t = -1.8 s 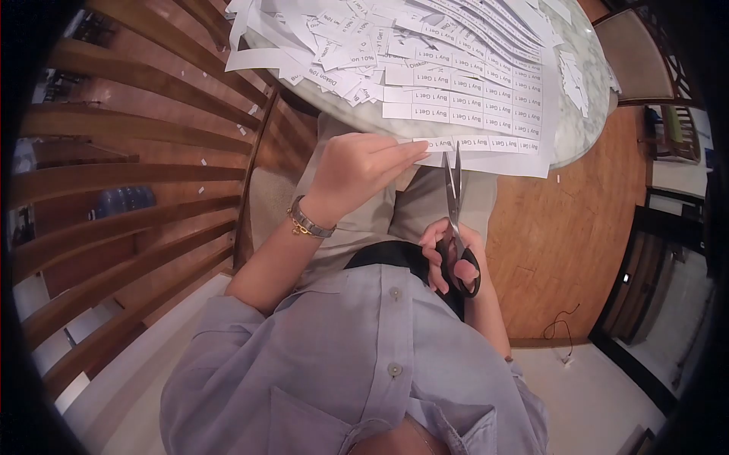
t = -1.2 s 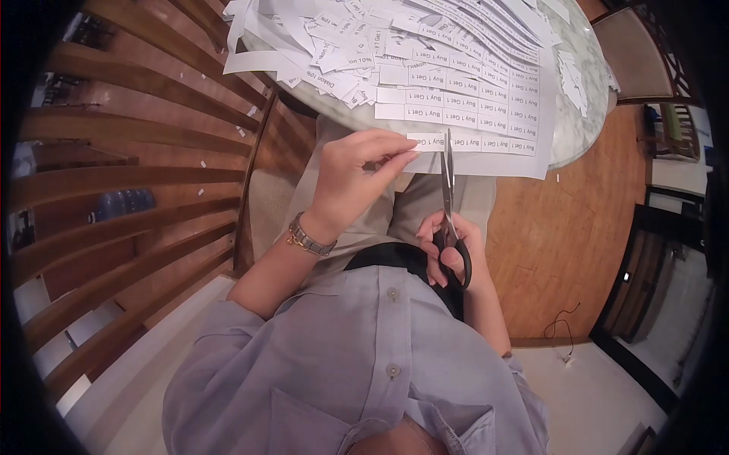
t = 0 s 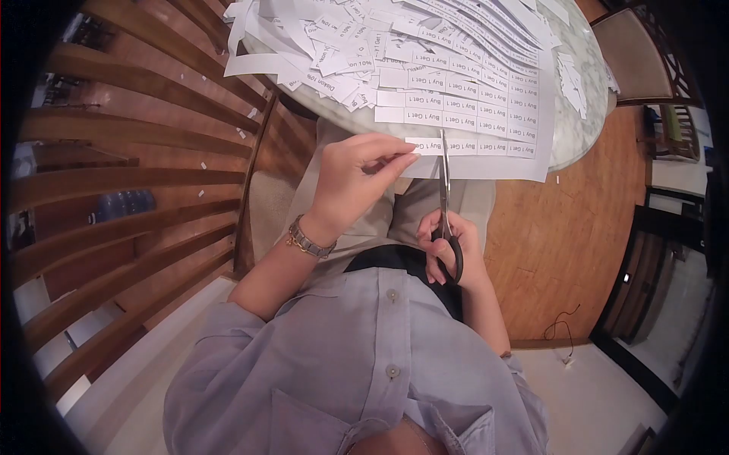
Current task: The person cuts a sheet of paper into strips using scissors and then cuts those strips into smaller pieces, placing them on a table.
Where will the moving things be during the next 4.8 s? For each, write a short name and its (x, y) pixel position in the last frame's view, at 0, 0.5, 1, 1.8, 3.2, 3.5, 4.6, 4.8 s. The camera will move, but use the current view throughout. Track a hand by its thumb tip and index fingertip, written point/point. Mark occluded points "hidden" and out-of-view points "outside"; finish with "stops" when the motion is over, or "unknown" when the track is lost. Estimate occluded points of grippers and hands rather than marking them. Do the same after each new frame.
black-handled scissors: (445, 214) (448, 215) (435, 224) (429, 220) (429, 214) (429, 214) (432, 214) (424, 219)
small printed paper slip: (425, 146) (359, 57) hidden hidden hidden hidden hidden hidden
small blank paper slip: (390, 115) (390, 115) (396, 130) (403, 150) hidden (404, 149) hidden hidden
small blank paper slip: (391, 99) (391, 99) (391, 99) (391, 99) (391, 99) (391, 99) (400, 116) (399, 129)
left hand: (408, 156)/(409, 144) (348, 82)/(342, 53) (390, 153)/(400, 127) (386, 161)/(399, 152) unknown
right hand: (426, 238)/(423, 230) (423, 252)/(424, 230) (430, 269)/(412, 240) (420, 256)/(411, 242) (418, 250)/(411, 237) (415, 249)/(411, 238) (410, 252)/(413, 233) (405, 255)/(406, 238)

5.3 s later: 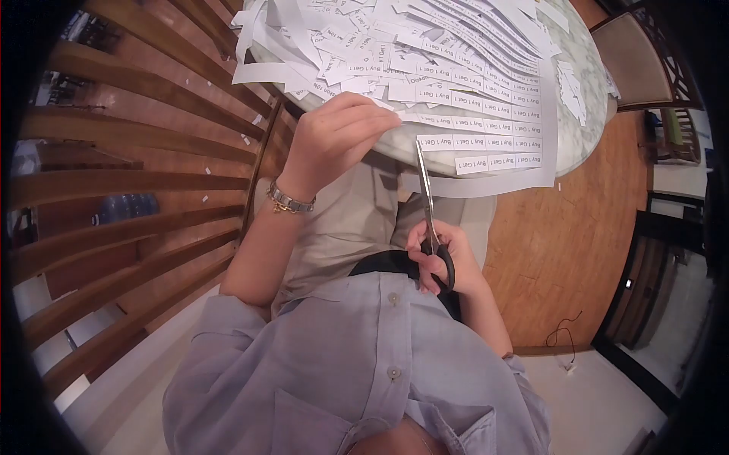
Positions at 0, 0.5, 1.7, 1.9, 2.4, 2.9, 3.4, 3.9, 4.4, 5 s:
black-handled scissors: (431, 223) (434, 218) (427, 178) (426, 178) (427, 177) (427, 181) (440, 183) (438, 186) (441, 183) (438, 171)
small blank paper slip: (395, 116) (402, 127) (408, 135) (408, 134) (407, 133) (396, 117) hidden hidden hidden hidden
small blank paper slip: hidden hidden (402, 92) (402, 92) (402, 92) (402, 92) (402, 92) (404, 105) (408, 110) (420, 115)
left hand: (376, 127)/(395, 119) (376, 148)/(392, 138) (381, 159)/(395, 148) (381, 159)/(395, 148) (381, 155)/(392, 147) (370, 137)/(378, 135) (397, 106)/(406, 81) (408, 114)/(410, 92) (412, 119)/(415, 97) (413, 132)/(412, 111)
right hand: (411, 259)/(413, 242) (450, 260)/(410, 238) (442, 209)/(404, 198) (441, 208)/(404, 198) (419, 202)/(410, 200) (414, 206)/(412, 204) (451, 214)/(419, 205) (446, 215)/(417, 210) (452, 214)/(419, 206) (451, 209)/(412, 194)

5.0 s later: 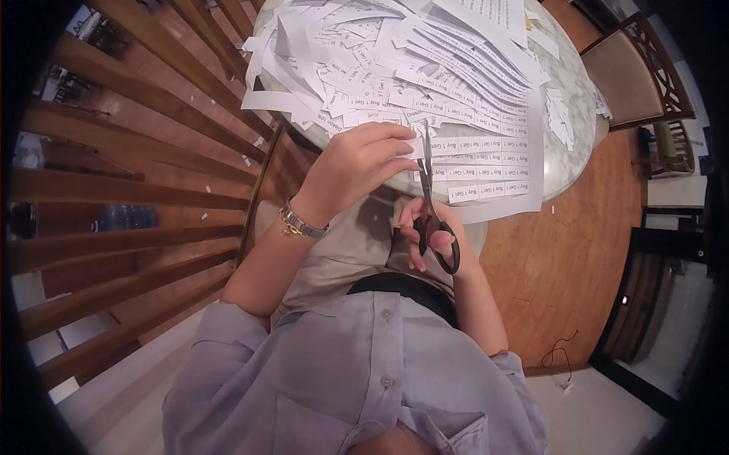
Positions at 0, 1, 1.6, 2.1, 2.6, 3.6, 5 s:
black-handled scissors: (428, 200) (426, 194) (425, 194) (452, 200) (438, 198) (431, 186) (436, 184)
small blank paper slip: hidden hidden hidden hidden (412, 97) (417, 129) (380, 85)
left hand: (407, 164)/(406, 146) (406, 163)/(408, 145) (399, 155)/(399, 139) (402, 108)/(407, 90) (400, 103)/(409, 93) (393, 134)/(410, 126) (370, 96)/(389, 88)
right hand: (439, 234)/(405, 220) (425, 226)/(406, 216) (411, 218)/(407, 216) (465, 234)/(426, 215) (443, 223)/(415, 215) (443, 218)/(405, 205) (425, 210)/(413, 204)

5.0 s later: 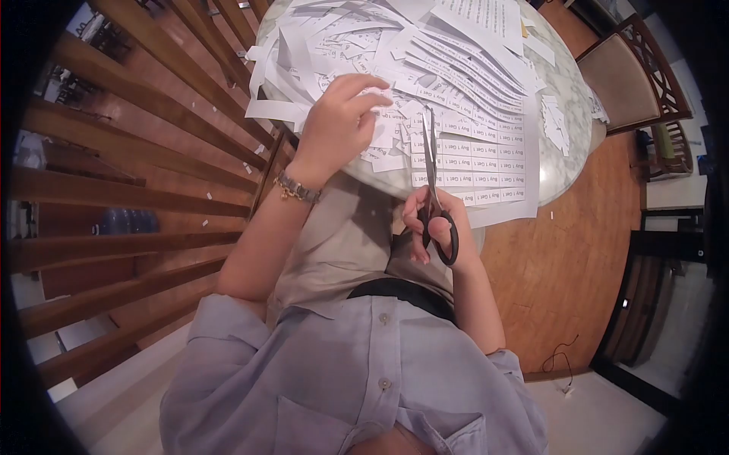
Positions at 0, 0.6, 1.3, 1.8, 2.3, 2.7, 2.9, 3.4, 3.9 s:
black-handled scissors: (433, 191) (437, 187) (433, 172) (433, 172) (436, 176) (461, 188) (465, 184) (453, 165) (441, 147)
printed paper sheet cut into strips: (475, 143) (477, 137) (477, 141) (477, 141) (480, 138) (480, 138) (481, 134) (487, 128) (481, 105)
small blank paper slip: hidden (416, 89) (421, 128) (422, 128) (402, 111) hidden hidden hidden hidden
small blank paper slip: hidden hidden hidden hidden hidden hidden (417, 67) (422, 78) (421, 95)
left hand: (369, 106)/(388, 98) (409, 103)/(417, 82) (413, 138)/(415, 121) (414, 138)/(417, 121) (402, 125)/(402, 111) (416, 70)/(420, 60) (411, 71)/(412, 64) (416, 83)/(419, 76) (411, 103)/(416, 89)
right hand: (422, 216)/(411, 210) (439, 211)/(413, 208) (446, 194)/(410, 194) (439, 191)/(413, 195) (419, 191)/(415, 197) (495, 226)/(429, 210) (498, 217)/(435, 204) (467, 185)/(426, 188) (455, 163)/(417, 174)

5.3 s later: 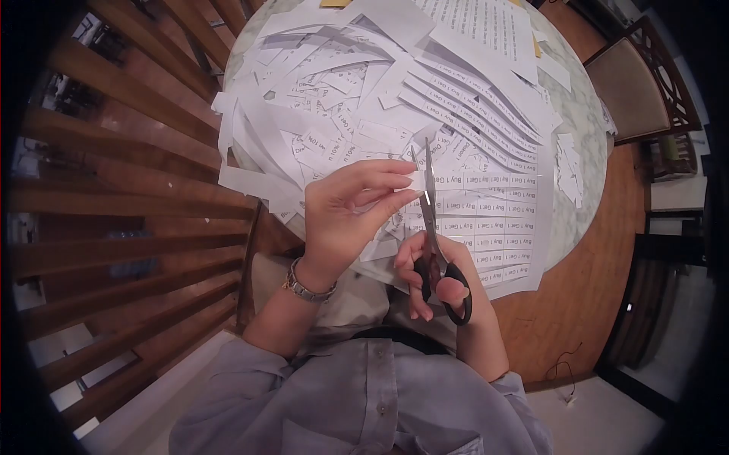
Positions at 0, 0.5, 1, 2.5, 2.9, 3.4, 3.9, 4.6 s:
black-handled scissors: (431, 231) (430, 233) (428, 236) (439, 246) (422, 232) (423, 213) (424, 213) (433, 217)
small blank paper slip: hidden hidden hidden (415, 121) (404, 147) (411, 152) (411, 153) (379, 143)
left hand: (404, 196)/(406, 179) (405, 196)/(406, 181) (402, 196)/(403, 182) (405, 115)/(393, 96) (385, 142)/(377, 127) (393, 152)/(393, 134) (394, 152)/(394, 134) (379, 147)/(376, 127)
right hand: (446, 291)/(404, 259) (437, 288)/(404, 260) (423, 274)/(403, 262) (468, 299)/(407, 267) (428, 281)/(392, 254) (425, 259)/(393, 235) (416, 258)/(395, 237) (403, 253)/(403, 241)

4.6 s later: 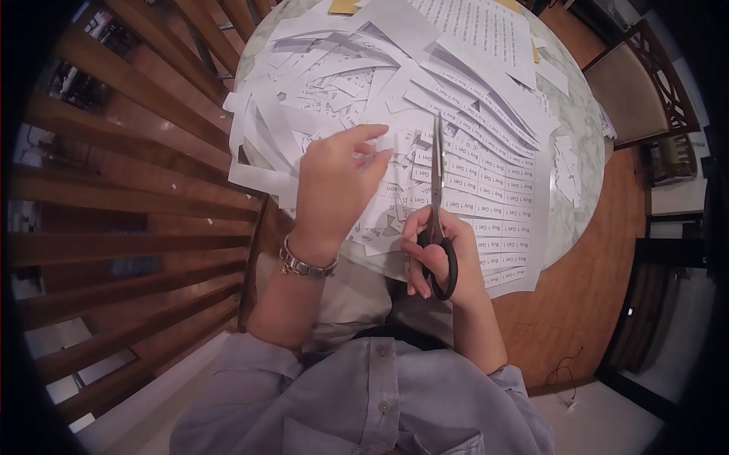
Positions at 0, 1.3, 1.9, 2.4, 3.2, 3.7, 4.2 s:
black-handled scissors: (436, 209) (459, 218) (450, 216) (436, 197) (433, 186) stops
small blank paper slip: hidden (428, 103) (425, 128) (427, 128) (426, 134) hidden hidden
left hand: (386, 146)/(384, 127) (416, 102)/(417, 97) (421, 138)/(424, 115) (420, 128)/(422, 113) (421, 133)/(417, 116) unknown
right hand: (409, 242)/(408, 233) (435, 243)/(431, 235) (474, 252)/(420, 243) (442, 225)/(409, 222) (419, 209)/(408, 210) (420, 214)/(408, 212) (415, 215)/(410, 214)

